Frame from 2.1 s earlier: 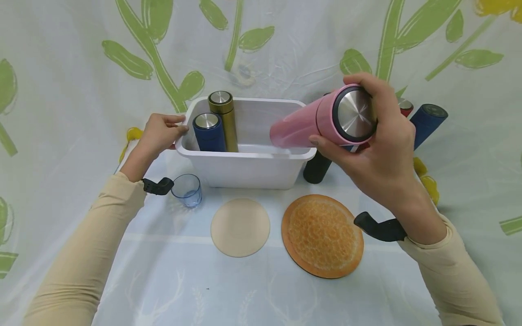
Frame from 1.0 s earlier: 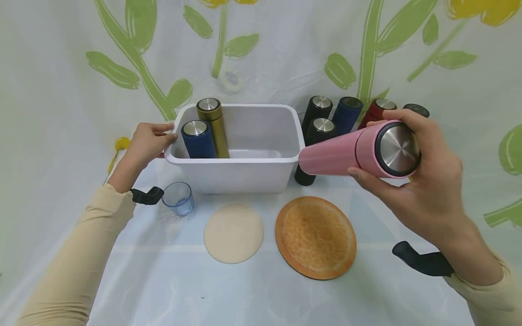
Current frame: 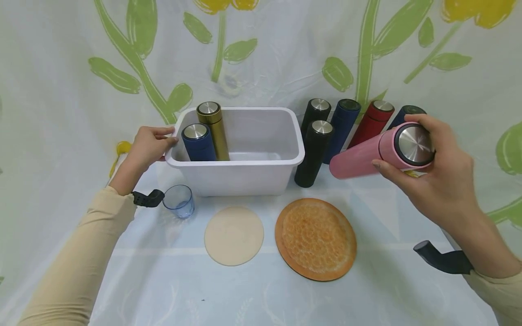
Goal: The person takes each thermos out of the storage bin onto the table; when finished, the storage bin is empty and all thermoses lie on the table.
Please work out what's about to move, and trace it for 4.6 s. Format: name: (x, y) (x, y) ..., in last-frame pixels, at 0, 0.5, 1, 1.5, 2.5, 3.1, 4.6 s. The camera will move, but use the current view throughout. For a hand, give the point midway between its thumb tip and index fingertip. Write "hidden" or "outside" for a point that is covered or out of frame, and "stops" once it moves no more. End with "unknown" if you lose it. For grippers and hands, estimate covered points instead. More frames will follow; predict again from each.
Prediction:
pink thermos: (374, 156) (369, 156) (362, 153) (355, 154) (339, 159) (336, 154) (346, 155)
right hand: (393, 143) (390, 142) (380, 134) (370, 137) (349, 139) (348, 129) (357, 120)

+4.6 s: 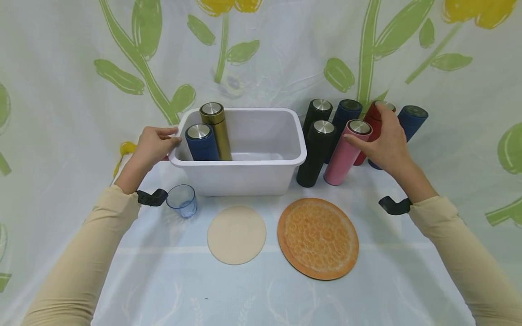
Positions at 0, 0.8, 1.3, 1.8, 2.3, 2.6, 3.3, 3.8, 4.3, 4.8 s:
right hand: (359, 119) (342, 123) (325, 130) (309, 134) (291, 137) (281, 139) (260, 141) (250, 143) (238, 145) (227, 144)

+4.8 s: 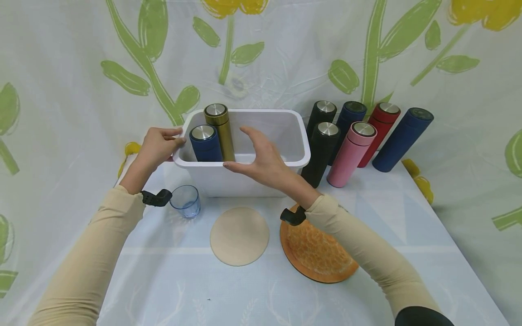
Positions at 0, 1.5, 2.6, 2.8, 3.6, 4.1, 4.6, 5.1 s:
blue thermos with silver lid: (206, 148) (206, 148) (203, 144) (203, 145) (216, 141) (226, 133) (238, 126) (250, 123)
right hand: (231, 145) (203, 136) (195, 138) (195, 138) (206, 126) (217, 117) (229, 107) (248, 108)

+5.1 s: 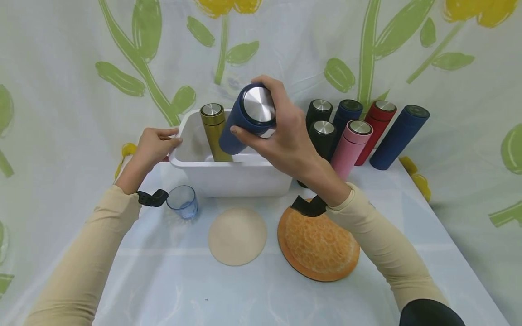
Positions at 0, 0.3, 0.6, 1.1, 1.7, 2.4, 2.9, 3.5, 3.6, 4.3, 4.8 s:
blue thermos with silver lid: (244, 122) (249, 123) (264, 128) (286, 144) (313, 156) (347, 170) (364, 173) (375, 172) (377, 172) (381, 172) (385, 171)
right hand: (241, 107) (248, 109) (270, 116) (300, 132) (334, 148) (372, 161) (389, 162) (397, 161) (399, 160) (397, 160) (399, 155)

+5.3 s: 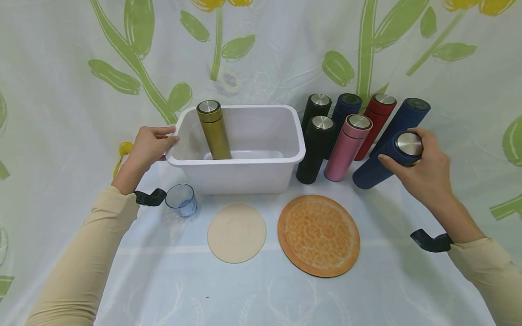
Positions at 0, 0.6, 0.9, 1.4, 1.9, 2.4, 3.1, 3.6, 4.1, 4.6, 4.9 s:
blue thermos with silver lid: (383, 162) (379, 159) (381, 153) (376, 151) (377, 153) (383, 154) stops
right hand: (396, 145) (390, 141) (391, 133) (389, 128) (392, 127) (402, 129) (407, 126) (398, 127) (380, 132) (360, 137) (348, 138)

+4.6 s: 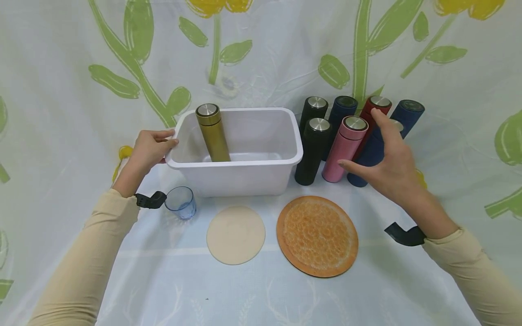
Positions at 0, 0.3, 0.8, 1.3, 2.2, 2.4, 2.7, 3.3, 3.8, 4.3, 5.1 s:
right hand: (356, 138) (344, 139) (325, 144) (309, 146) (289, 142) (284, 140) (278, 138) (265, 128) (254, 116) (245, 110) (232, 106)

